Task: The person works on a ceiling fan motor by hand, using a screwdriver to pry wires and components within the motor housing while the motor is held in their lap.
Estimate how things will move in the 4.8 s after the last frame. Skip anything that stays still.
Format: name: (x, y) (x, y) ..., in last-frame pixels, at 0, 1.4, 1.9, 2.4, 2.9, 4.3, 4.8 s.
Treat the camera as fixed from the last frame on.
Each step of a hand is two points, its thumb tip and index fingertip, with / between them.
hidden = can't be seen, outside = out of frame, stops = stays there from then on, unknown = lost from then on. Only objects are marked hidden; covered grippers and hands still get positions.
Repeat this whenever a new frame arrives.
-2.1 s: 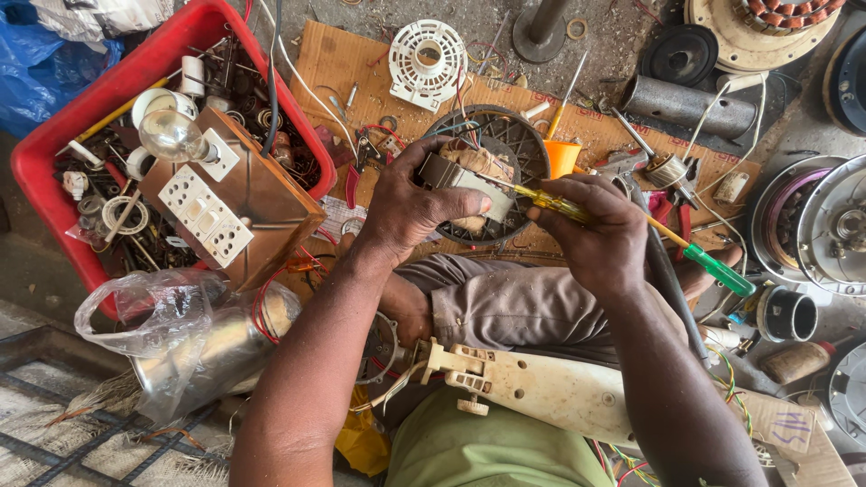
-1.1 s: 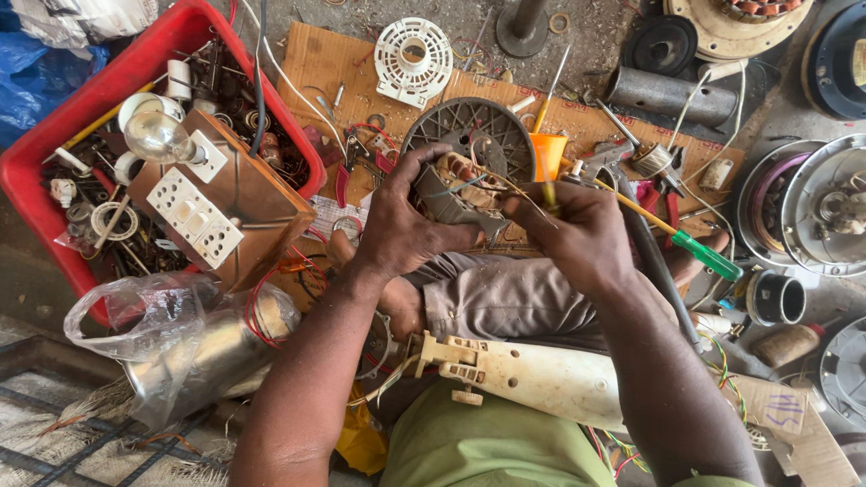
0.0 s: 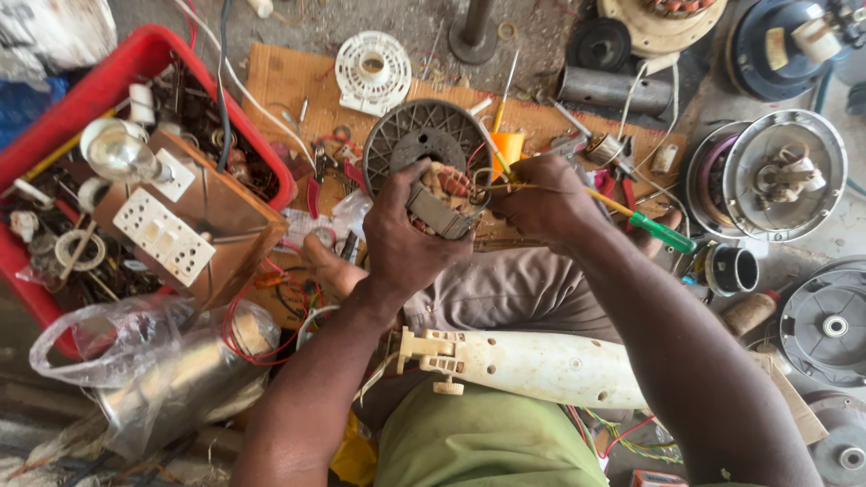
copper-wound motor stator with lead wires: (445, 202) (440, 201) (447, 202) (445, 202) (445, 202) (417, 197) (417, 198)
small yellow-handled screwdriver-like blade tool: (506, 184) (498, 180) (525, 180) (515, 188) (572, 233) (484, 208) (481, 218)
left hand: (468, 227)/(427, 164) (468, 224)/(423, 166) (472, 233)/(426, 166) (470, 235)/(424, 165) (467, 234)/(424, 167) (430, 230)/(389, 161) (432, 234)/(390, 163)
right hand: (488, 204)/(497, 205) (485, 209)/(507, 213) (500, 202)/(491, 204) (492, 208)/(496, 193) (581, 210)/(567, 207) (503, 237)/(497, 208) (507, 230)/(496, 215)

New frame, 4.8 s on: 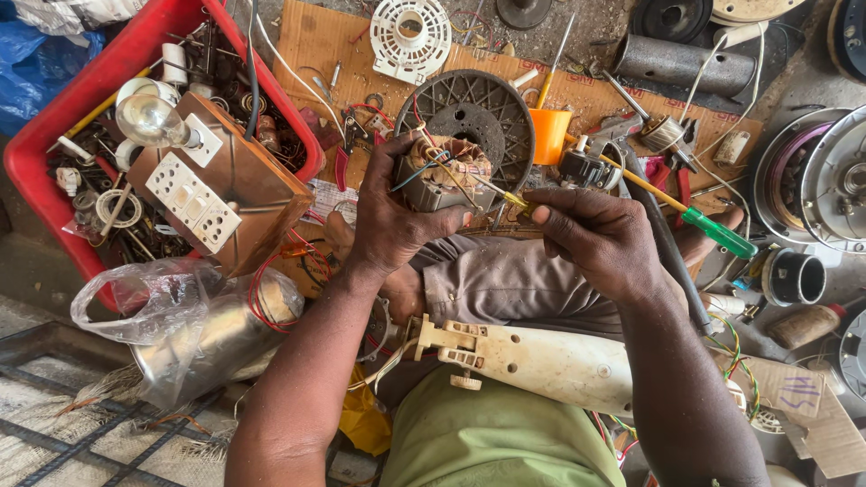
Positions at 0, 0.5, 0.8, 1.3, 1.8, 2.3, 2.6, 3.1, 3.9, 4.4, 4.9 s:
small yellow-handled screwdriver-like blade tool: (514, 200) (522, 205) (527, 216) (522, 210) (513, 212) (509, 209) (493, 205) (521, 189) (495, 199) (507, 195) (493, 191)
left hand: (461, 216)/(423, 136) (471, 218)/(429, 136) (472, 218)/(431, 136) (481, 220)/(440, 136) (464, 221)/(427, 138) (456, 219)/(429, 137) (454, 218)/(431, 138) (450, 217)/(429, 137) (454, 209)/(423, 137) (456, 200)/(431, 134) (464, 188)/(438, 135)
right hand: (542, 216)/(531, 198) (553, 208)/(535, 216) (549, 213)/(536, 242) (540, 193)/(524, 206) (539, 223)/(526, 215) (527, 199)/(517, 217) (503, 226)/(503, 204) (531, 210)/(531, 184) (503, 223)/(505, 199) (501, 209)/(508, 187) (519, 194)/(509, 185)

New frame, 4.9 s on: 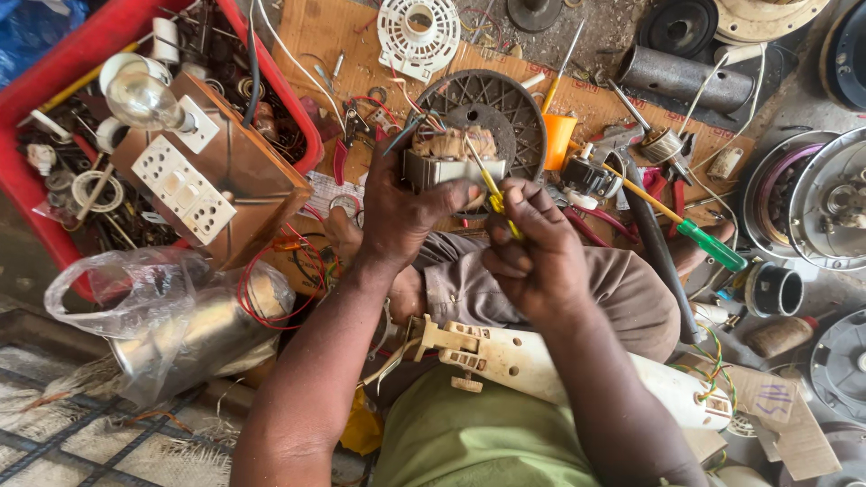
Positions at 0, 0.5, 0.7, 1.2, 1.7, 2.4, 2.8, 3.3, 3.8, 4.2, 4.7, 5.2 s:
copper-wound motor stator with lead wires: (453, 160) (460, 156) (468, 163) (468, 167) (467, 169) (472, 171) (469, 169) (464, 170) (461, 170) (459, 168) (466, 170) (470, 171)
small yellow-handled screwdriver-like blade tool: (494, 193) (516, 175) (549, 177) (555, 204) (544, 203) (524, 168) (590, 161) (527, 197) (518, 189) (518, 190) (511, 183) (541, 207)
left hand: (467, 189)/(442, 133) (480, 182)/(428, 130) (492, 190)/(439, 131) (497, 201)/(439, 139) (497, 202)/(439, 139) (502, 205)/(440, 138) (493, 204)/(439, 139) (485, 214)/(443, 135) (476, 214)/(438, 137) (477, 208)/(437, 135) (482, 211)/(441, 136) (484, 214)/(443, 135)
right hand: (520, 197)/(510, 188) (535, 179)/(524, 170) (578, 177)/(552, 163) (559, 230)/(561, 194) (554, 229)/(555, 200) (549, 193)/(539, 176) (608, 187)/(606, 158) (547, 222)/(538, 196) (545, 198)/(524, 185) (527, 218)/(529, 189) (529, 204)/(523, 179) (555, 231)/(553, 207)

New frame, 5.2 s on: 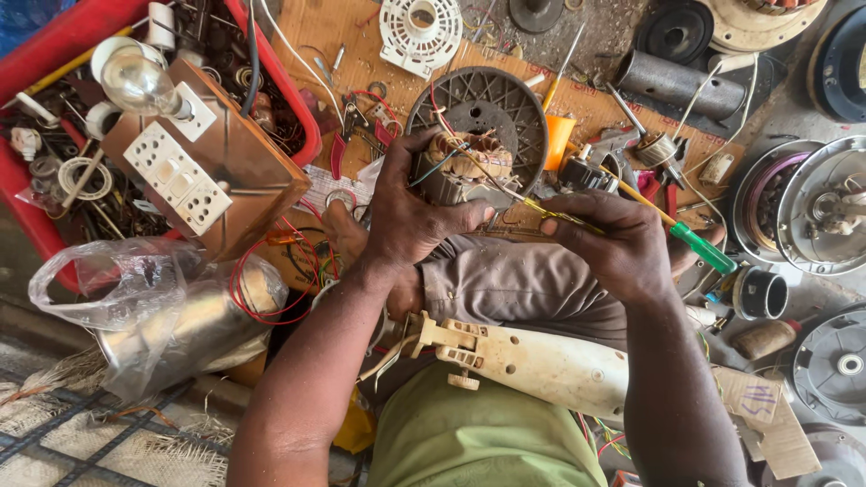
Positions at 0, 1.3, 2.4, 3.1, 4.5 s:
copper-wound motor stator with lead wires: (468, 169) (472, 167) (465, 168) (460, 168) (451, 178)
small yellow-handled screwdriver-like blade tool: (537, 207) hidden (574, 174) (529, 180) (503, 237)
left hand: (482, 212)/(442, 132) (479, 202)/(444, 129) (475, 210)/(439, 131) (468, 201)/(436, 133) (486, 207)/(419, 139)
right hand: (550, 232)/(549, 207) (677, 200)/(665, 214) (617, 190)/(614, 198) (555, 187)/(545, 188) (516, 262)/(508, 228)

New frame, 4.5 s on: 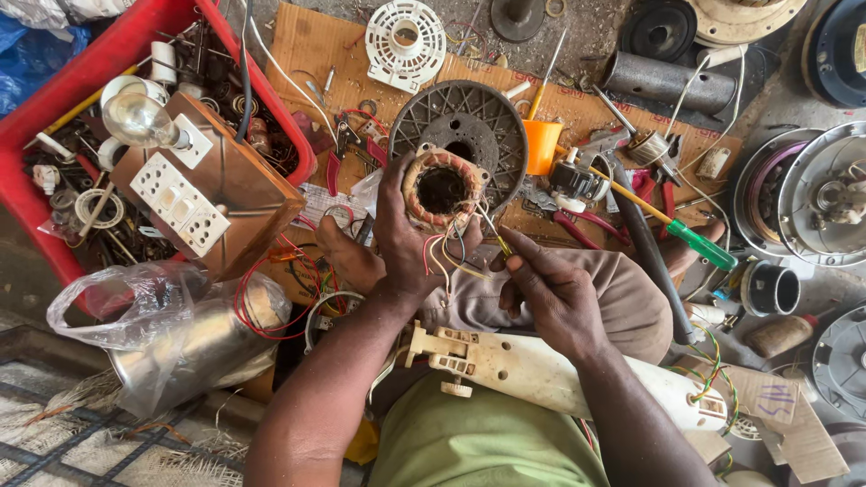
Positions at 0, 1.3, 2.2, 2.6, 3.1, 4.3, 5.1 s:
small yellow-handled screwdriver-like blade tool: (502, 243) (500, 250) (513, 219) (478, 210) (573, 212) (551, 216) (514, 225)
left hand: (479, 215)/(409, 152) (462, 199)/(461, 196) (473, 215)/(463, 201) (469, 215)/(458, 203) (473, 213)/(456, 180) (471, 212)/(470, 193) (473, 207)/(464, 193)
right hand: (515, 268)/(507, 234) (502, 277)/(505, 244) (547, 217)/(552, 189) (484, 239)/(486, 210) (589, 236)/(588, 208) (561, 245)/(565, 215) (506, 243)/(514, 211)

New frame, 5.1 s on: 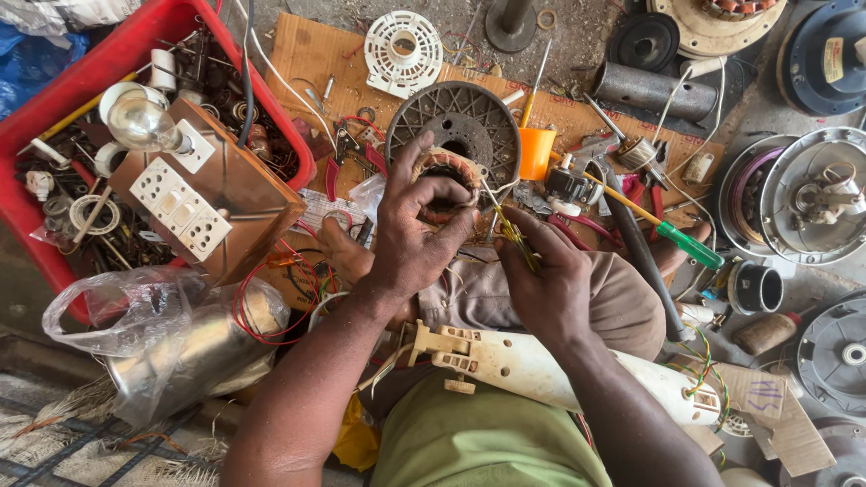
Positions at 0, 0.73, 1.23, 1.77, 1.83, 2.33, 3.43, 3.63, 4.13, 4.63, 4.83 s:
small yellow-handled screwdriver-like blade tool: (510, 229) (615, 201) (504, 255) (505, 236) (506, 241) (503, 234) (535, 199) (517, 225) (525, 227) (501, 243) (511, 237)
left hand: (470, 211)/(461, 198) (463, 202)/(457, 197) (438, 195)/(434, 191) (450, 194)/(441, 179) (465, 218)/(444, 192) (457, 227)/(448, 202) (451, 202)/(447, 189) (439, 204)/(432, 193) (423, 246)/(431, 250) (445, 274)/(452, 260) (411, 232)/(415, 226)
right hand: (503, 246)/(510, 215) (615, 227)/(615, 211) (467, 268)/(470, 256) (518, 257)/(517, 232) (521, 260)/(521, 237) (517, 256)/(517, 236) (555, 222)/(544, 198) (544, 243)/(534, 220) (518, 240)/(520, 228) (473, 251)/(465, 245) (490, 245)/(483, 236)

